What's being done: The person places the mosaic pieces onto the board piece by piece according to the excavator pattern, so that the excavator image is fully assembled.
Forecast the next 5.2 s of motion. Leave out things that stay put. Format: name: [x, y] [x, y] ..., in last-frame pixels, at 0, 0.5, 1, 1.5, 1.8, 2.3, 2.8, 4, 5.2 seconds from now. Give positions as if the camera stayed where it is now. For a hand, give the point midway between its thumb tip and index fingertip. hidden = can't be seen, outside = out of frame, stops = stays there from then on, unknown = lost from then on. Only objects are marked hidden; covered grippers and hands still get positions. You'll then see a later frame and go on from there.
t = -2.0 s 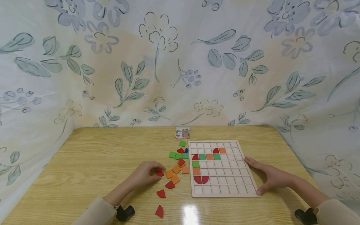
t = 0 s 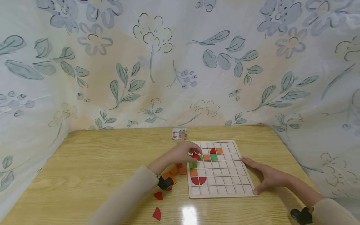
red quarter-circle tile: [196, 157] [218, 150] [226, 149] stops
red quarter-circle tile: [177, 151] [177, 151] [177, 151] [177, 151] [177, 151] [177, 151] hidden [179, 151] [159, 153]
left hand: [201, 159] [221, 152] [230, 151] [231, 151] [231, 151] [226, 151] [198, 151] [180, 151] [162, 154]

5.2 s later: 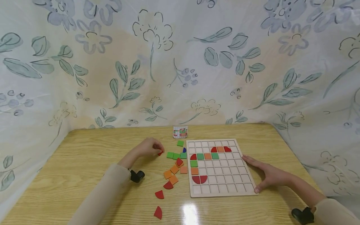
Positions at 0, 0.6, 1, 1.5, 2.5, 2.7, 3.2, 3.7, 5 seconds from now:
red quarter-circle tile: [160, 153] [159, 151] [159, 151] [165, 149] [213, 154] [219, 154] [222, 155] stops
left hand: [163, 153] [163, 153] [162, 151] [168, 148] [220, 155] [224, 155] [226, 156] [227, 156] [172, 147]

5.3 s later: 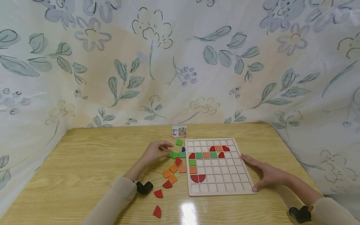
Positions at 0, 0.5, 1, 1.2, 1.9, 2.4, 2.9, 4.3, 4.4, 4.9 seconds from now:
green square tile: [170, 154] [169, 154] [169, 154] [169, 154] [171, 150] [183, 151] [206, 153] [228, 155] stops
left hand: [173, 151] [172, 154] [172, 155] [172, 154] [174, 151] [188, 152] [211, 154] [232, 156] stops

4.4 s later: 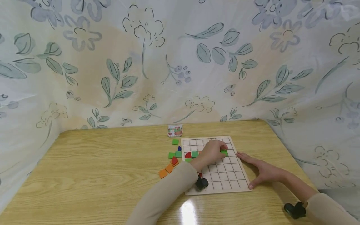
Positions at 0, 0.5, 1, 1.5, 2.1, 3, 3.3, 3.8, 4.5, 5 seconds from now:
green square tile: [172, 155] [172, 155] [172, 155] [171, 155] [171, 156] [161, 157] [159, 158] [162, 157] [183, 153] [206, 158]
left hand: [228, 153] [228, 153] [221, 151] [183, 151] [171, 156] [165, 157] [162, 158] [164, 158] [187, 154] [209, 159]

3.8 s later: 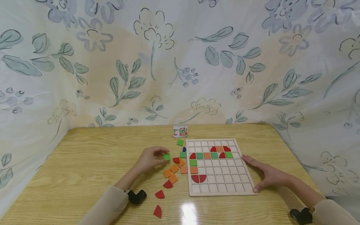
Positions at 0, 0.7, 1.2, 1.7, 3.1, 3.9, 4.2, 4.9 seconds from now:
green square tile: [167, 157] [189, 154] [211, 160] [215, 162] stops
left hand: [169, 158] [192, 156] [214, 161] [218, 163] [209, 155] [182, 144] [180, 142] [182, 144]

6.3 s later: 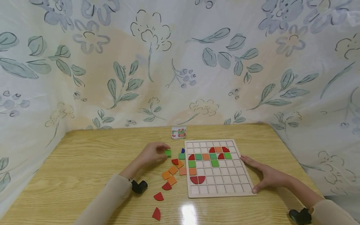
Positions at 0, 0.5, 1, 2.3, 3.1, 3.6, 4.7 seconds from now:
green square tile: [168, 153] [174, 153] [196, 159] [222, 162] stops
left hand: [169, 154] [176, 154] [199, 160] [225, 165] [226, 163] [216, 161] [184, 154]

